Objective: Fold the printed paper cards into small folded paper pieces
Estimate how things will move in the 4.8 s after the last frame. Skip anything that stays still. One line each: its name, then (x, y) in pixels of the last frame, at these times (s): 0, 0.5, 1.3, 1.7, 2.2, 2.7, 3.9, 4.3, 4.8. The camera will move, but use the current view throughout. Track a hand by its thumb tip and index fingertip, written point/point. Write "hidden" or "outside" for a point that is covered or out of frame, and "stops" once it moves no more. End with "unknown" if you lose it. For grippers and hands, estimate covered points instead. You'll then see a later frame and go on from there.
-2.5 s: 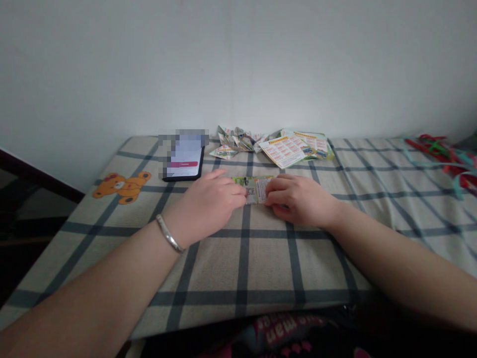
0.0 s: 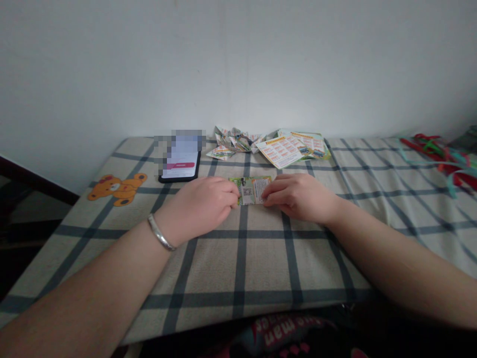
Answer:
left hand: (232, 202)/(234, 209) (228, 202)/(231, 210) (229, 199)/(230, 206) (239, 202)/(241, 175) (239, 206)/(243, 181) (233, 187)/(242, 175) (249, 205)/(256, 204) (244, 204)/(249, 205) (240, 206)/(242, 205)
right hand: (276, 202)/(266, 211) (288, 202)/(276, 212) (286, 199)/(277, 204) (272, 205)/(266, 198) (270, 203)/(261, 200) (271, 192)/(257, 175) (278, 185)/(269, 183) (272, 198)/(266, 199) (268, 208)/(264, 207)

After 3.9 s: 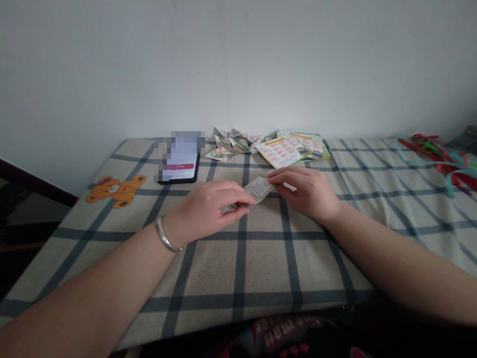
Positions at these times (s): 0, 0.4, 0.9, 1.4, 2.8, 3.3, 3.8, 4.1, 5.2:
folded green and white printed paper card: (253, 192) (254, 193) (251, 194) (251, 194) (256, 207) (257, 202) (256, 201) (257, 200) (253, 202)
left hand: (248, 207)/(255, 205) (243, 205)/(248, 206) (239, 208)/(241, 207) (237, 204)/(241, 204) (243, 210)/(249, 206) (240, 207)/(250, 204) (239, 210)/(249, 202) (240, 209)/(248, 200) (249, 206)/(245, 195)
right hand: (276, 186)/(268, 184) (271, 199)/(265, 200) (267, 209)/(263, 208) (273, 203)/(265, 203) (273, 215)/(271, 219) (269, 210)/(268, 207) (267, 206)/(264, 197) (267, 206)/(264, 196) (258, 199)/(260, 197)

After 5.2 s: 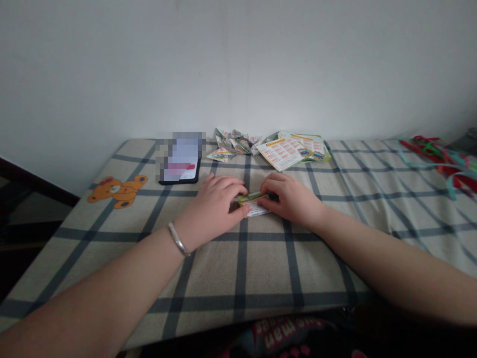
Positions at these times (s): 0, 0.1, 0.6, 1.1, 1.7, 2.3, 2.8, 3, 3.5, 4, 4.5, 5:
folded green and white printed paper card: (255, 203) (255, 203) (255, 204) (256, 204) (257, 206) (258, 204) (256, 197) (256, 197) (258, 191) (253, 193) (252, 186) (253, 187)
left hand: (251, 207)/(247, 196) (250, 206)/(246, 195) (249, 206)/(247, 195) (250, 207)/(248, 195) (250, 207)/(249, 196) (254, 217)/(250, 195) (254, 205)/(250, 189) (255, 209)/(249, 182) (250, 207)/(240, 166) (255, 206)/(245, 166) (251, 197)/(250, 173) (248, 195)/(251, 173)
right hand: (259, 201)/(262, 198) (260, 200)/(263, 197) (262, 198)/(265, 195) (261, 200)/(263, 194) (262, 203)/(267, 199) (263, 215)/(266, 198) (265, 207)/(260, 203) (268, 206)/(266, 208) (275, 198)/(271, 204) (264, 212)/(266, 214) (263, 200)/(265, 197) (260, 203)/(260, 196)

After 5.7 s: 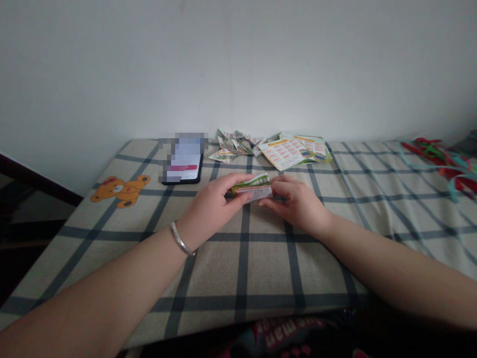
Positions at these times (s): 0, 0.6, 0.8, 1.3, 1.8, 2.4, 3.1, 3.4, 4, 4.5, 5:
folded green and white printed paper card: (254, 188) (255, 191) (256, 191) (255, 196) (255, 198) (255, 200) (256, 197) (258, 194) (252, 198) stops
left hand: (248, 194)/(254, 178) (250, 192)/(253, 186) (252, 191)/(250, 190) (251, 191)/(249, 201) (250, 191)/(246, 205) (251, 195)/(252, 205) (250, 192)/(260, 188) (251, 192)/(261, 189) (246, 187)/(257, 183) stops
right hand: (260, 202)/(268, 201) (264, 201)/(265, 200) (264, 196)/(270, 189) (263, 199)/(265, 189) (262, 202)/(269, 196) (261, 200)/(272, 198) (264, 193)/(274, 196) (263, 196)/(274, 198) (261, 198)/(270, 193) (259, 198)/(268, 196) (260, 195)/(265, 196)

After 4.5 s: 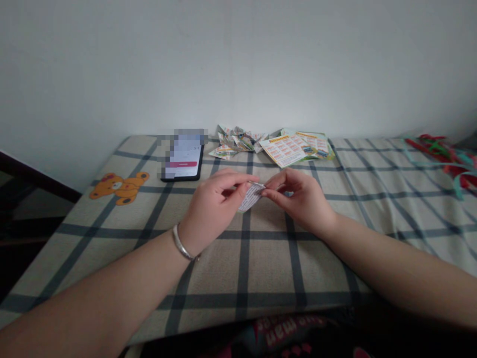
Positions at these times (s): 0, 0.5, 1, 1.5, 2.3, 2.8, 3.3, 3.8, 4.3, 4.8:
folded green and white printed paper card: (252, 195) (253, 193) (254, 196) (255, 193) (265, 187) (264, 189) (253, 196) (253, 193) (252, 189) (262, 185)
left hand: (248, 184)/(259, 180) (253, 190)/(259, 180) (251, 189)/(257, 186) (248, 182)/(246, 181) (245, 185)/(242, 188) (240, 179)/(239, 179) (246, 182)/(248, 181) (248, 184)/(242, 183) (245, 180)/(242, 179) (255, 189)/(253, 186)
right hand: (261, 195)/(270, 193) (262, 193)/(267, 193) (263, 190)/(267, 193) (260, 192)/(263, 187) (283, 173)/(268, 168) (266, 197)/(256, 191) (263, 208)/(256, 207) (262, 210)/(258, 208) (262, 214)/(253, 214) (261, 194)/(265, 191)

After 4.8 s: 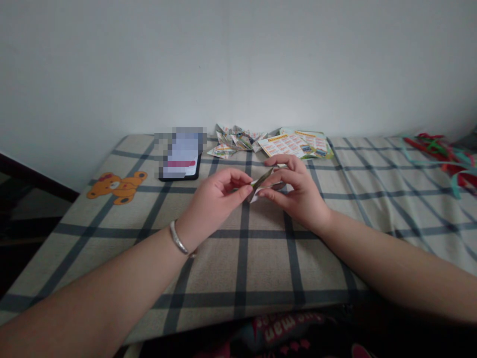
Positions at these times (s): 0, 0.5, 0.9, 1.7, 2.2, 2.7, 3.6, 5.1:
folded green and white printed paper card: (260, 184) (258, 194) (259, 195) (256, 194) (257, 194) (257, 193) (254, 193) (258, 183)
right hand: (259, 193)/(263, 190) (257, 194)/(262, 193) (257, 195)/(266, 187) (258, 191)/(268, 188) (258, 189)/(268, 187) (259, 188)/(265, 182) (259, 189)/(266, 187) (270, 182)/(275, 187)

